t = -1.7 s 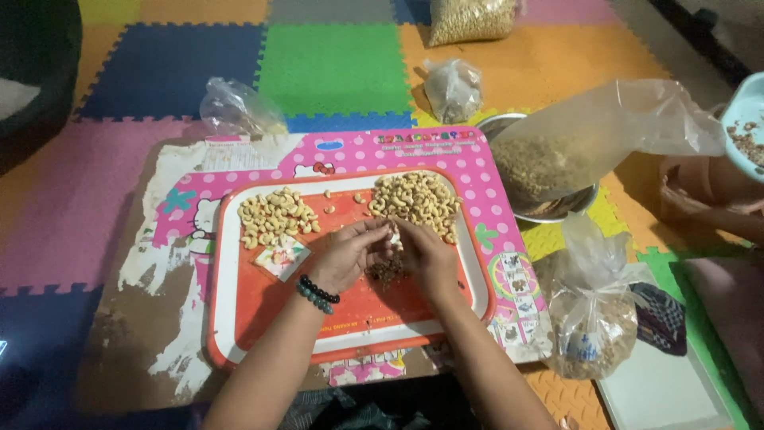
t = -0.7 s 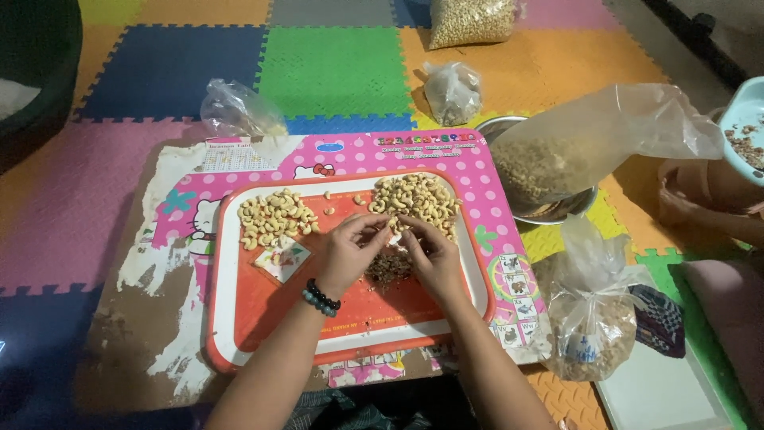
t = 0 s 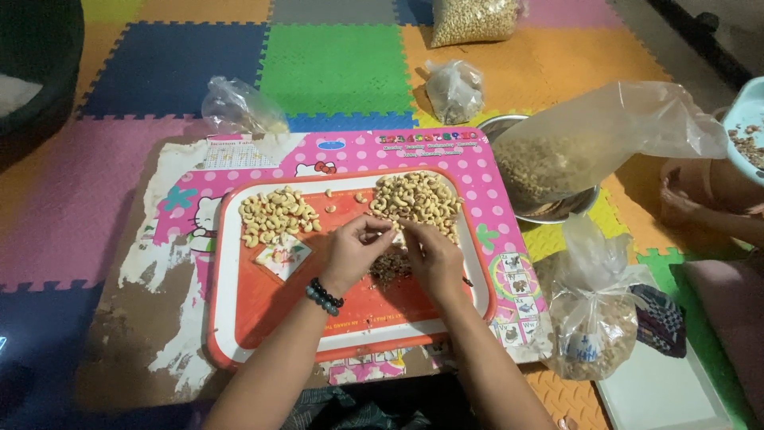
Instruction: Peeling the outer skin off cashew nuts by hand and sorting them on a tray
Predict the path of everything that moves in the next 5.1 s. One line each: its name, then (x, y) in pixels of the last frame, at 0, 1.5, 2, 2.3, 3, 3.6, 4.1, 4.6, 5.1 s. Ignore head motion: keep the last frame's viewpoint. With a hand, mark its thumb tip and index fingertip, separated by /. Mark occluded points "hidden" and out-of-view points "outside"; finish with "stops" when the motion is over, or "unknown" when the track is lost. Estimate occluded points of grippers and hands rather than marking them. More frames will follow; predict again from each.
left hand: (393, 236)/(388, 223) (389, 218)/(388, 213) (394, 225)/(389, 219) (394, 227)/(388, 220) (394, 227)/(391, 220) (393, 228)/(389, 224) (395, 228)/(392, 223) (392, 226)/(387, 223) (383, 218)/(387, 213)

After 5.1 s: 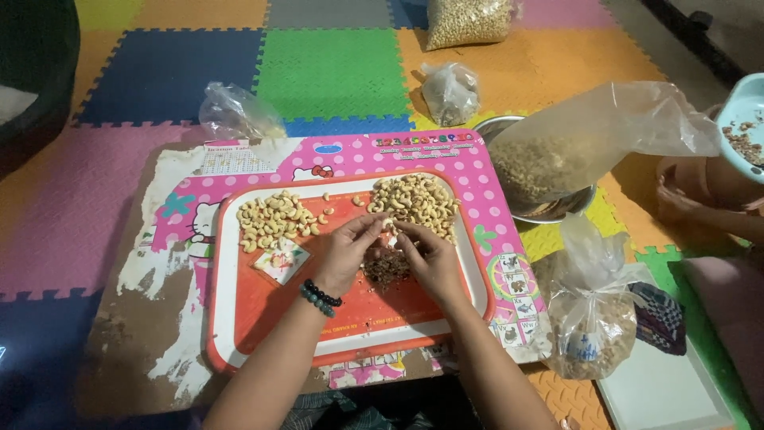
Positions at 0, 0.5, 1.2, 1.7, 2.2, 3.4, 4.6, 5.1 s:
small thin peeling knife: hidden hidden hidden hidden hidden (474, 288) hidden (393, 226)
left hand: (381, 221)/(384, 216) (389, 225)/(390, 224) (390, 224)/(391, 226) (390, 228)/(391, 233) (385, 223)/(384, 218) (390, 241)/(393, 222) (384, 225)/(387, 223) (390, 231)/(385, 222)
right hand: (398, 238)/(394, 223) (407, 236)/(400, 221) (403, 238)/(398, 222) (408, 236)/(403, 222) (411, 230)/(411, 214) (414, 239)/(421, 210) (406, 236)/(399, 220) (399, 237)/(396, 221)

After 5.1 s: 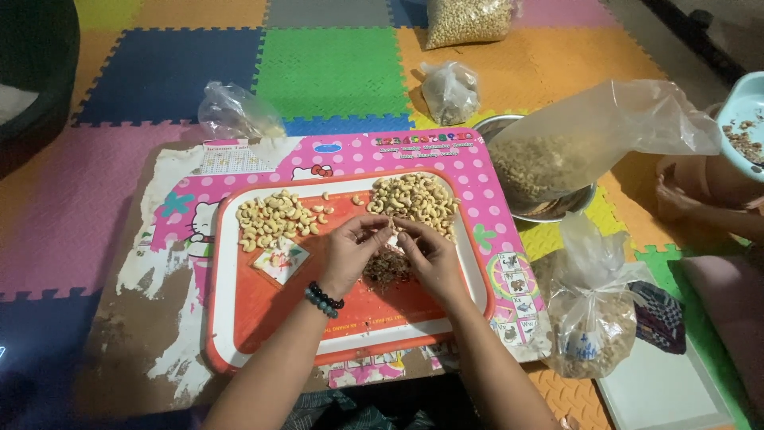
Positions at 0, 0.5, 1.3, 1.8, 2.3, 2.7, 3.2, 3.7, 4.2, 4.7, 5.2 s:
small thin peeling knife: (393, 225) (393, 225) (392, 226) (393, 229) hidden hidden hidden hidden (457, 278) stops
cashew nut: (356, 199) (356, 199) (356, 199) (356, 199) (356, 199) (356, 197) (384, 218) (386, 225) stops
left hand: (389, 230)/(385, 220) (394, 232)/(387, 222) (387, 230)/(385, 225) (387, 229)/(387, 224) (376, 254)/(380, 238) (351, 202)/(362, 193) (383, 224)/(384, 213) (385, 230)/(385, 214) (387, 238)/(384, 223) stops
right hand: (399, 236)/(396, 219) (398, 240)/(396, 221) (396, 237)/(394, 221) (395, 239)/(394, 228) (424, 221)/(424, 202) (428, 218)/(428, 199) (396, 233)/(394, 212) (395, 238)/(391, 218) (393, 242)/(388, 226) stops

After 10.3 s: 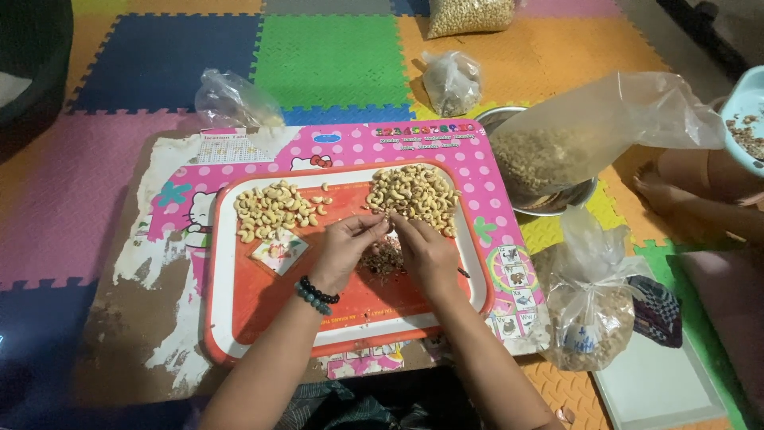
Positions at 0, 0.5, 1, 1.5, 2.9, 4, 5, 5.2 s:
left hand: (388, 225)/(383, 220) (385, 221)/(384, 217) (387, 221)/(385, 219) (388, 224)/(384, 219) (395, 245)/(397, 249) (386, 220)/(388, 205) (387, 221)/(388, 218) (385, 223)/(387, 217)
right hand: (405, 227)/(394, 214) (396, 232)/(395, 210) (400, 231)/(395, 215) (406, 227)/(398, 211) (435, 209)/(442, 184) (396, 234)/(394, 211) stops

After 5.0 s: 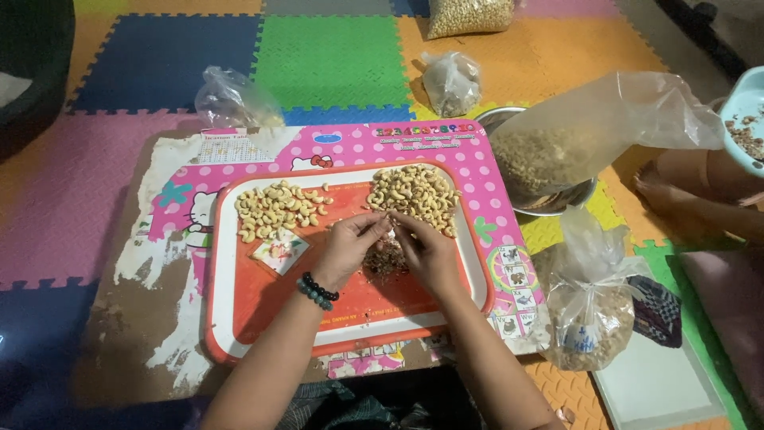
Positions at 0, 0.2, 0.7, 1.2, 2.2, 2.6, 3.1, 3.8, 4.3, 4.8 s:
left hand: (387, 220)/(388, 217) (385, 222)/(386, 216) (385, 220)/(389, 218) (384, 219)/(387, 215) (383, 220)/(387, 218) (386, 223)/(389, 221) (388, 228)/(383, 213) (384, 233)/(382, 218) (378, 221)/(373, 213) (413, 241)/(419, 235)
right hand: (398, 231)/(394, 214) (394, 232)/(392, 211) (398, 231)/(396, 215) (401, 227)/(393, 217) (393, 231)/(391, 213) (399, 231)/(395, 216) (399, 230)/(398, 214) (396, 237)/(391, 220) (419, 223)/(421, 198) (441, 215)/(457, 185)

